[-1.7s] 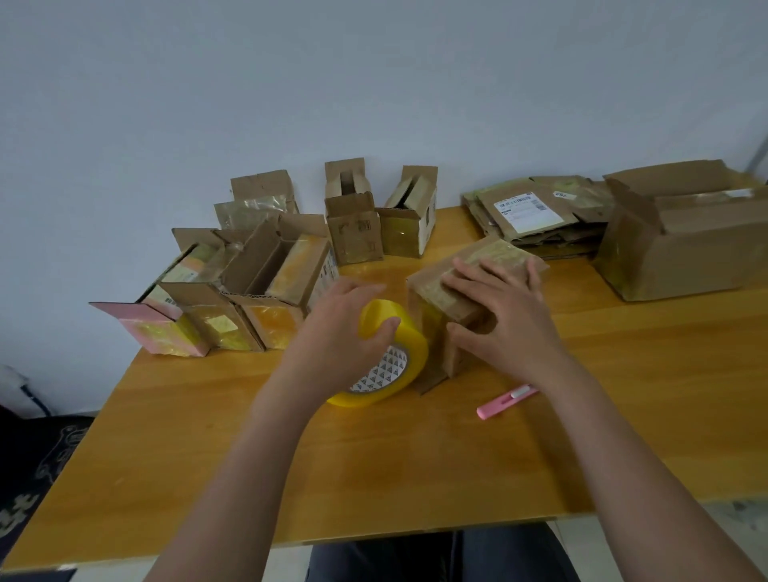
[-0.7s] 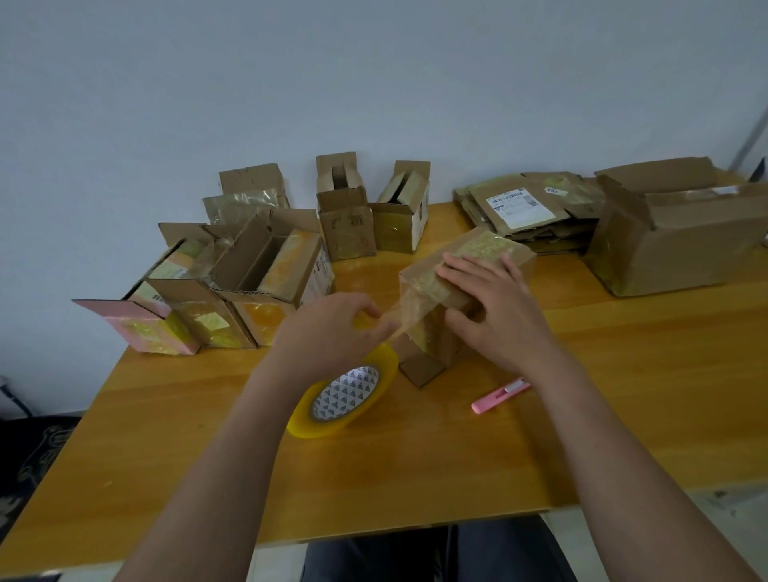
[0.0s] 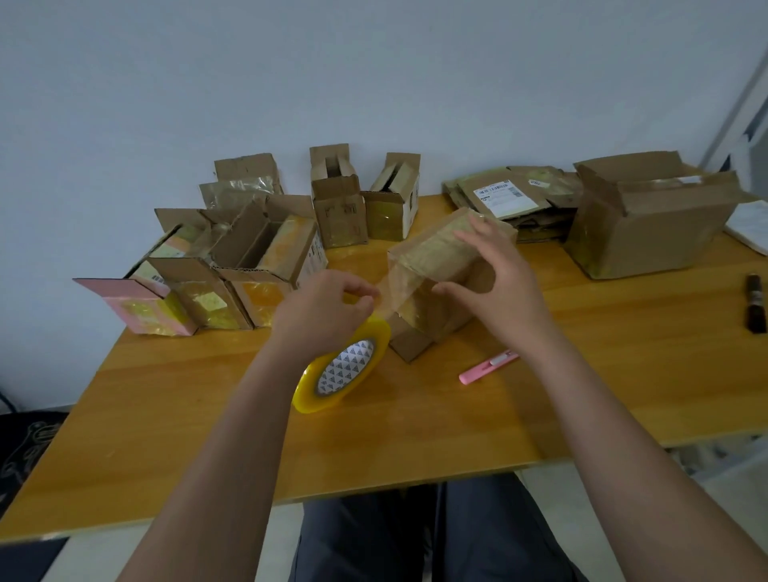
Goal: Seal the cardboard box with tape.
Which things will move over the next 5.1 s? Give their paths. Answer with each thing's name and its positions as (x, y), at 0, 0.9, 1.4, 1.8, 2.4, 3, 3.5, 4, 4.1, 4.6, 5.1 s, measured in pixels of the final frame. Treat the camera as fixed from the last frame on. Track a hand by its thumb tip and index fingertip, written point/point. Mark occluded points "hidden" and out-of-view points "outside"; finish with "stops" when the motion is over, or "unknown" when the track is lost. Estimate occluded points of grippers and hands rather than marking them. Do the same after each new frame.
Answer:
yellow packing tape roll: (342, 366) (337, 367) (334, 365) (332, 365) (330, 366) (323, 370) (325, 367) (329, 368) (328, 367) (317, 366) (265, 358)
pink utility knife: (488, 367) (496, 269) (434, 289) (447, 271) (440, 261) (422, 264) (520, 325) (506, 345) stops
oblong cardboard box with barcode and label: (446, 283) (432, 274) stops
left hand: (372, 291)/(382, 290) (360, 287)/(372, 284) (355, 288)/(369, 290) (355, 290)/(369, 293) (350, 290)/(364, 295) (334, 294)/(350, 297) (343, 293)/(358, 302) (352, 297)/(366, 300) (350, 298)/(365, 299) (341, 324)/(276, 235) (249, 383)/(199, 337)
right hand: (436, 279)/(451, 228) (465, 260)/(458, 262) (411, 289)/(405, 290) (422, 267)/(416, 272) (418, 258)/(409, 261) (399, 264)/(388, 270) (517, 317)/(517, 303) (452, 330)/(446, 326) (408, 321)/(401, 321) (345, 303)/(355, 325) (305, 312)/(317, 338)

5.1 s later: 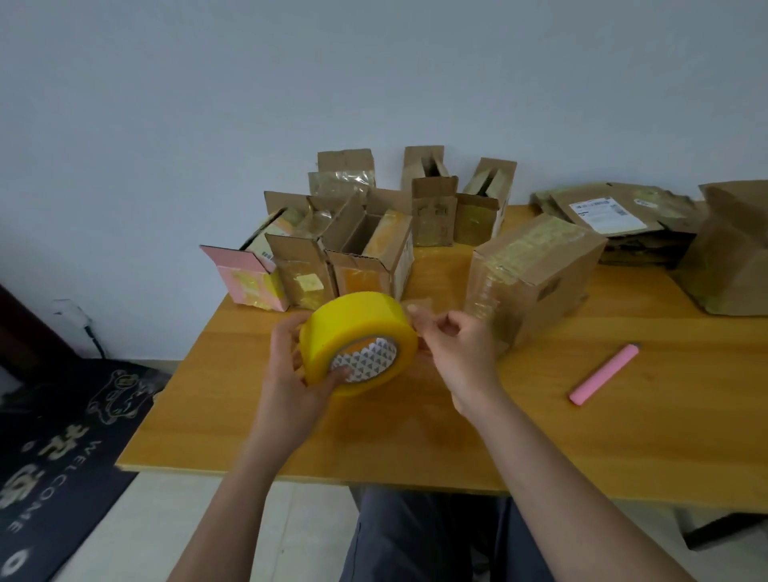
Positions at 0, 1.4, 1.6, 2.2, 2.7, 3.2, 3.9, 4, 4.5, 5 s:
yellow packing tape roll: (359, 343) (338, 345) stops
oblong cardboard box with barcode and label: (534, 283) (537, 281) (545, 284) (545, 279) (542, 280) (534, 279) (533, 275) (536, 272) (540, 272) (542, 299)
left hand: (351, 364)/(313, 313) (485, 285)/(517, 234) (510, 290)/(531, 265) (529, 270)/(534, 269) (504, 288)/(529, 269) (473, 250)/(455, 237) (501, 254)/(475, 228) (499, 257)/(474, 227) (499, 243)/(477, 238) (485, 275)/(478, 260)
right hand: (411, 304)/(416, 331) (528, 293)/(532, 259) (552, 299)/(545, 273) (548, 278)/(547, 281) (530, 286)/(547, 276) (551, 275)/(543, 263) (588, 237)/(586, 240) (603, 245)/(596, 246) (585, 241)/(596, 261) (611, 275)/(609, 293)

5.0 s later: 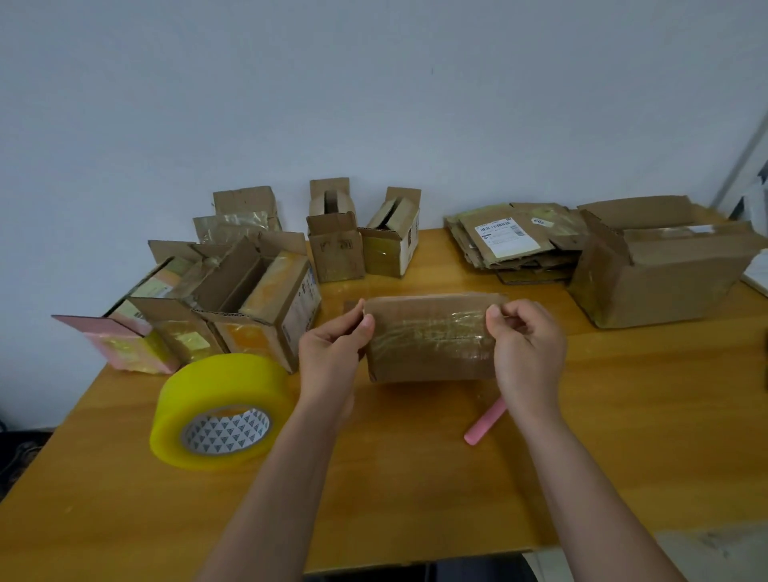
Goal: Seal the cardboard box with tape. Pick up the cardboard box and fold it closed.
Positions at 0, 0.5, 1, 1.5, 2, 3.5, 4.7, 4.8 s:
oblong cardboard box with barcode and label: (431, 338) (402, 286) (388, 312) (368, 265) (361, 253) (354, 263) stops
cardboard box with white label and 703 sticker: (517, 232) (517, 232) (517, 232) (517, 232) (515, 227) (395, 337) (396, 356) (397, 353)
left hand: (369, 320)/(365, 303) (353, 314)/(339, 298) (359, 326)/(335, 316) (407, 305)/(391, 278) (404, 295)/(399, 271) (325, 268)/(296, 231) (367, 327)/(333, 280) (365, 326)/(315, 260)
right hand: (491, 309)/(489, 328) (472, 321)/(476, 309) (450, 325)/(442, 304) (505, 293)/(521, 247) (505, 274)/(522, 241) (474, 257)/(500, 209) (444, 298)/(444, 274) (442, 297)/(455, 241)

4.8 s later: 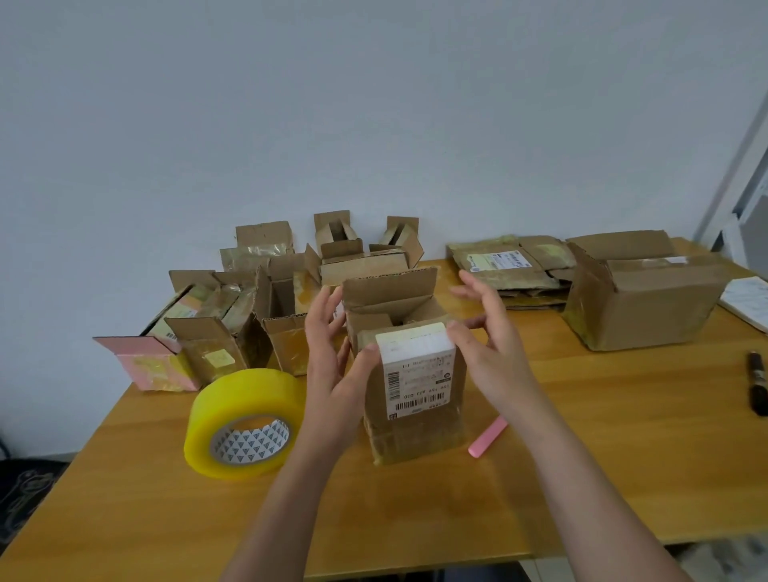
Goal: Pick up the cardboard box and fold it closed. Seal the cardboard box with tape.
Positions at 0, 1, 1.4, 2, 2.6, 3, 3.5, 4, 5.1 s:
yellow packing tape roll: (246, 424) (246, 424) (246, 424) (246, 424) (246, 424) (246, 424) (254, 418) (220, 303) (360, 267)
cardboard box with white label and 703 sticker: (407, 366) (408, 405) (401, 403) (402, 403) (401, 419) (391, 424) (387, 419) (387, 414) (417, 406)
left hand: (380, 342)/(338, 285) (373, 349)/(376, 327) (364, 373)/(372, 346) (355, 378)/(368, 358) (365, 369)/(358, 338) (251, 430)/(166, 410) (220, 427)/(221, 428) (204, 321)/(213, 326) (347, 279)/(349, 282)
right hand: (445, 318)/(456, 269) (442, 335)/(418, 331) (426, 354)/(411, 352) (428, 356)/(420, 355) (403, 360)/(399, 348) (396, 372)/(394, 364) (395, 367)/(395, 360) (392, 363)/(390, 360) (452, 310)/(446, 323)

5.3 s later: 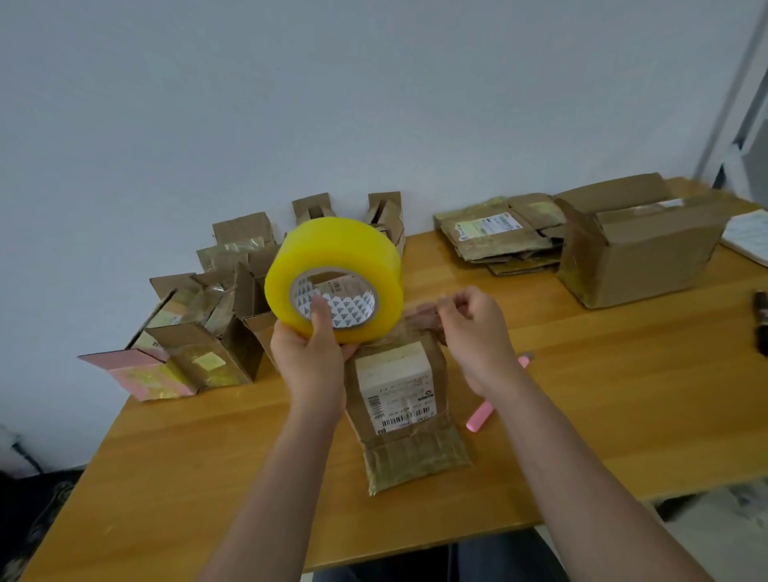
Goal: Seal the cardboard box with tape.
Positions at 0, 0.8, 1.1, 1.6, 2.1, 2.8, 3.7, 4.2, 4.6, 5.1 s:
yellow packing tape roll: (335, 281) (365, 290) (357, 287) (352, 284) (328, 302) (357, 292) (279, 374) (311, 400) (323, 421) (325, 429)
cardboard box with white label and 703 sticker: (400, 390) (400, 390) (400, 390) (402, 401) (391, 401) (409, 391) (405, 385) (405, 379) (405, 351) (402, 348)
left hand: (314, 294)/(315, 296) (337, 294)/(333, 298) (333, 292)/(333, 299) (329, 294)/(331, 298) (301, 310)/(305, 325) (337, 314)/(350, 360) (282, 395)/(285, 395) (304, 410)/(256, 376) (320, 416)/(306, 357) (338, 347)/(322, 357)
right hand: (438, 293)/(436, 305) (437, 323)/(442, 335) (430, 346)/(465, 336) (422, 347)/(411, 327) (395, 357)/(406, 330) (395, 355)/(408, 319) (370, 369)/(386, 327) (364, 379)/(381, 324) (384, 351)/(381, 307) (365, 340)/(386, 315)

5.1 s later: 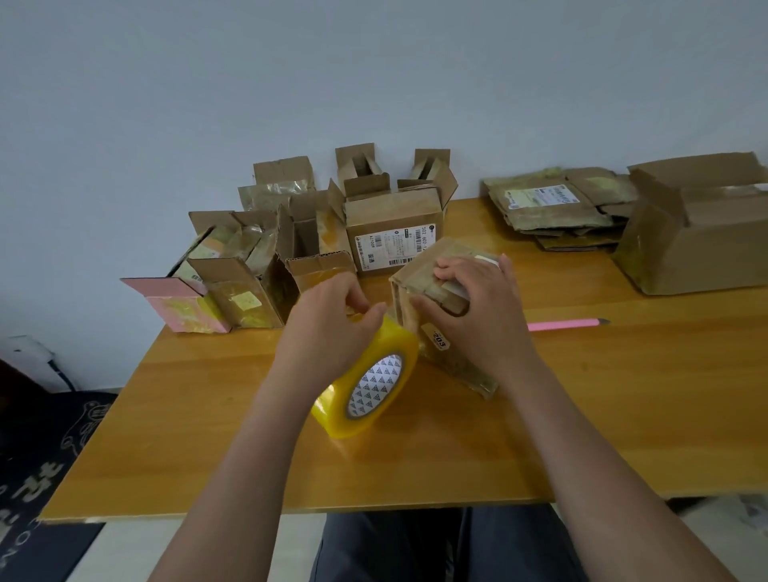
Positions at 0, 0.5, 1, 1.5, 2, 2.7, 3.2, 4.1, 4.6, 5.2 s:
yellow packing tape roll: (366, 378) (352, 403) (363, 391) (364, 394) (361, 395) (360, 397) (359, 397) (353, 403) (354, 404) (346, 404)
pink utility knife: (564, 324) (564, 324) (564, 324) (535, 319) (596, 257) (472, 307) (473, 295) (566, 297) (551, 336) (539, 368)
left hand: (386, 297)/(368, 306) (405, 318)/(377, 304) (396, 306)/(404, 321) (397, 306)/(404, 317) (393, 309)/(406, 324) (391, 310)/(403, 328) (390, 312)/(398, 333) (384, 317)/(395, 334) (381, 313)/(391, 325) (335, 296)/(329, 284)
right hand: (414, 295)/(435, 272) (415, 293)/(432, 270) (405, 295)/(429, 273) (566, 321)/(552, 318) (549, 251)/(556, 262) (433, 298)/(447, 314) (432, 288)/(441, 300) (527, 262)/(522, 260) (512, 348)/(505, 337) (374, 317)/(382, 341)

